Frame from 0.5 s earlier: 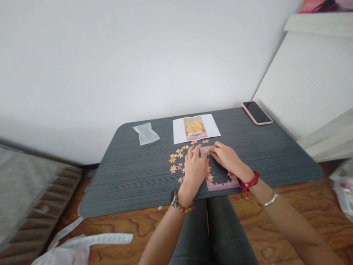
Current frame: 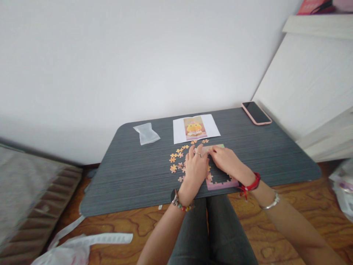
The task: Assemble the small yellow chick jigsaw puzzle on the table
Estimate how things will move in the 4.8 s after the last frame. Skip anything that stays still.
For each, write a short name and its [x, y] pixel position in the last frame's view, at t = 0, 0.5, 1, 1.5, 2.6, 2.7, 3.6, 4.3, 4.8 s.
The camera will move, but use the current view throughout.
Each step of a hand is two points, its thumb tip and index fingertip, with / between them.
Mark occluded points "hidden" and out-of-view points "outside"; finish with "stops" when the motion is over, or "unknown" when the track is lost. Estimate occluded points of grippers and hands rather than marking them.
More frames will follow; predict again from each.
left hand: [206, 159]/[208, 155] [186, 168]/[190, 163] [179, 175]/[183, 171] [177, 177]/[180, 172] [176, 178]/[179, 174] [176, 178]/[179, 174] [177, 177]/[181, 174] [181, 179]/[184, 174] [182, 178]/[185, 173]
right hand: [213, 155]/[211, 156] [231, 166]/[224, 164] [235, 167]/[229, 167] [196, 185]/[189, 184] [199, 171]/[198, 171] [199, 170]/[198, 172] [200, 174]/[199, 175] [197, 175]/[199, 176] [192, 178]/[198, 179]

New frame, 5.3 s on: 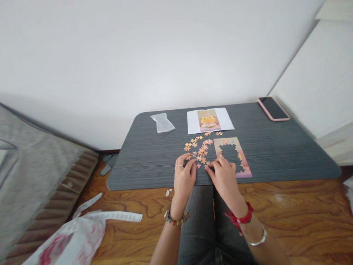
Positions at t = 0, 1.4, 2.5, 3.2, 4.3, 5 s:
dusty pink jigsaw piece: [199, 166] [199, 166] [199, 166] [202, 167] [221, 145] [221, 145]
left hand: [194, 164]/[197, 160] [204, 171]/[205, 169] [193, 167]/[193, 168] [199, 169]/[201, 166] [219, 148]/[220, 147] [218, 149]/[220, 151]
right hand: [209, 166]/[210, 168] [218, 172]/[214, 170] [206, 166]/[208, 166] [205, 166]/[204, 166] [225, 146]/[224, 146] [224, 147]/[223, 146]

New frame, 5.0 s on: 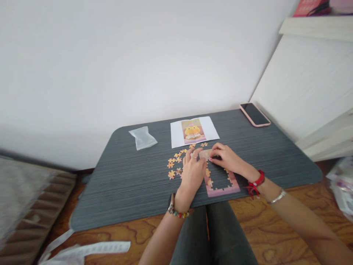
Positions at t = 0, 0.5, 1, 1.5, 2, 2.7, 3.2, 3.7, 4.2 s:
left hand: [205, 162]/[206, 164] [205, 163]/[206, 164] [205, 162]/[207, 161] [178, 190]/[181, 185] [185, 190]/[188, 185] [169, 182]/[171, 177] [166, 183]/[168, 177] [180, 169]/[183, 164] [189, 162]/[193, 156]
right hand: [211, 159]/[210, 158] [211, 159]/[210, 159] [213, 158]/[210, 160] [207, 188]/[204, 187] [197, 185]/[196, 187] [201, 174]/[199, 174] [194, 179]/[193, 180] [198, 159]/[200, 158] [196, 155]/[199, 155]

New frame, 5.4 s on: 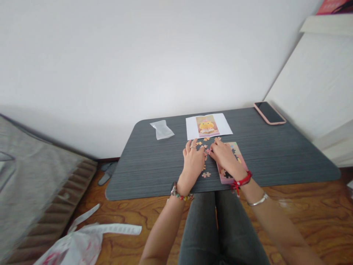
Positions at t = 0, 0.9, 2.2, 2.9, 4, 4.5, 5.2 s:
bright pink jigsaw piece: [207, 151] [217, 158] [233, 165] [233, 163] [226, 150] stops
left hand: [203, 153]/[205, 150] [211, 157]/[212, 158] [228, 167]/[229, 166] [229, 166]/[229, 165] [221, 158]/[222, 153] [223, 159]/[226, 152] [224, 158]/[226, 153]
right hand: [210, 151]/[211, 151] [221, 159]/[220, 157] [236, 163]/[235, 168] [236, 166]/[234, 164] [228, 152]/[228, 152] [227, 152]/[227, 152] [232, 156]/[227, 155]

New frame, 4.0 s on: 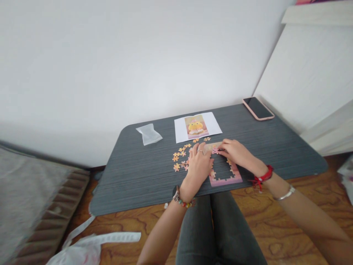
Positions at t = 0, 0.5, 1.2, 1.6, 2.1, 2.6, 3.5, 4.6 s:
pinkish tan jigsaw piece: [197, 178] [197, 178] [197, 178] [197, 178] [197, 178] [195, 179] [200, 177] [221, 149]
left hand: [212, 160]/[212, 154] [213, 161]/[216, 153] [214, 160]/[216, 154] [204, 164]/[206, 158] [189, 184]/[192, 178] [191, 181]/[193, 180] [193, 179]/[197, 178] [220, 160]/[217, 156]
right hand: [219, 152]/[219, 152] [218, 153]/[217, 152] [223, 157]/[218, 156] [226, 160]/[221, 159] [204, 180]/[201, 177] [200, 180]/[199, 179] [205, 177]/[204, 176] [224, 149]/[224, 151]

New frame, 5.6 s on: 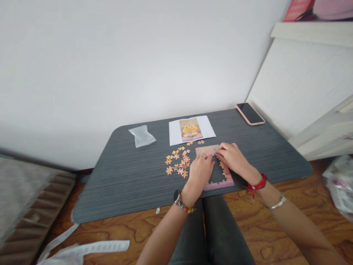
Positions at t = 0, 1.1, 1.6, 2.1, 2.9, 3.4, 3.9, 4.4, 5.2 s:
pale orange jigsaw piece: hidden [182, 170] [182, 170] [182, 170] [182, 170] [182, 170] [179, 176] stops
left hand: [213, 162]/[211, 157] [186, 180]/[187, 174] [182, 183]/[184, 177] [175, 186]/[177, 180] [169, 184]/[171, 177] [171, 180]/[174, 173] [171, 179]/[173, 174] [169, 166]/[174, 163] [178, 159]/[177, 157]
right hand: [216, 154]/[217, 157] [222, 160]/[218, 158] [219, 156]/[216, 158] [223, 158]/[219, 157] [188, 181]/[185, 179] [184, 174]/[183, 171] [184, 177]/[182, 175] [188, 180]/[188, 180] [191, 182]/[188, 182]

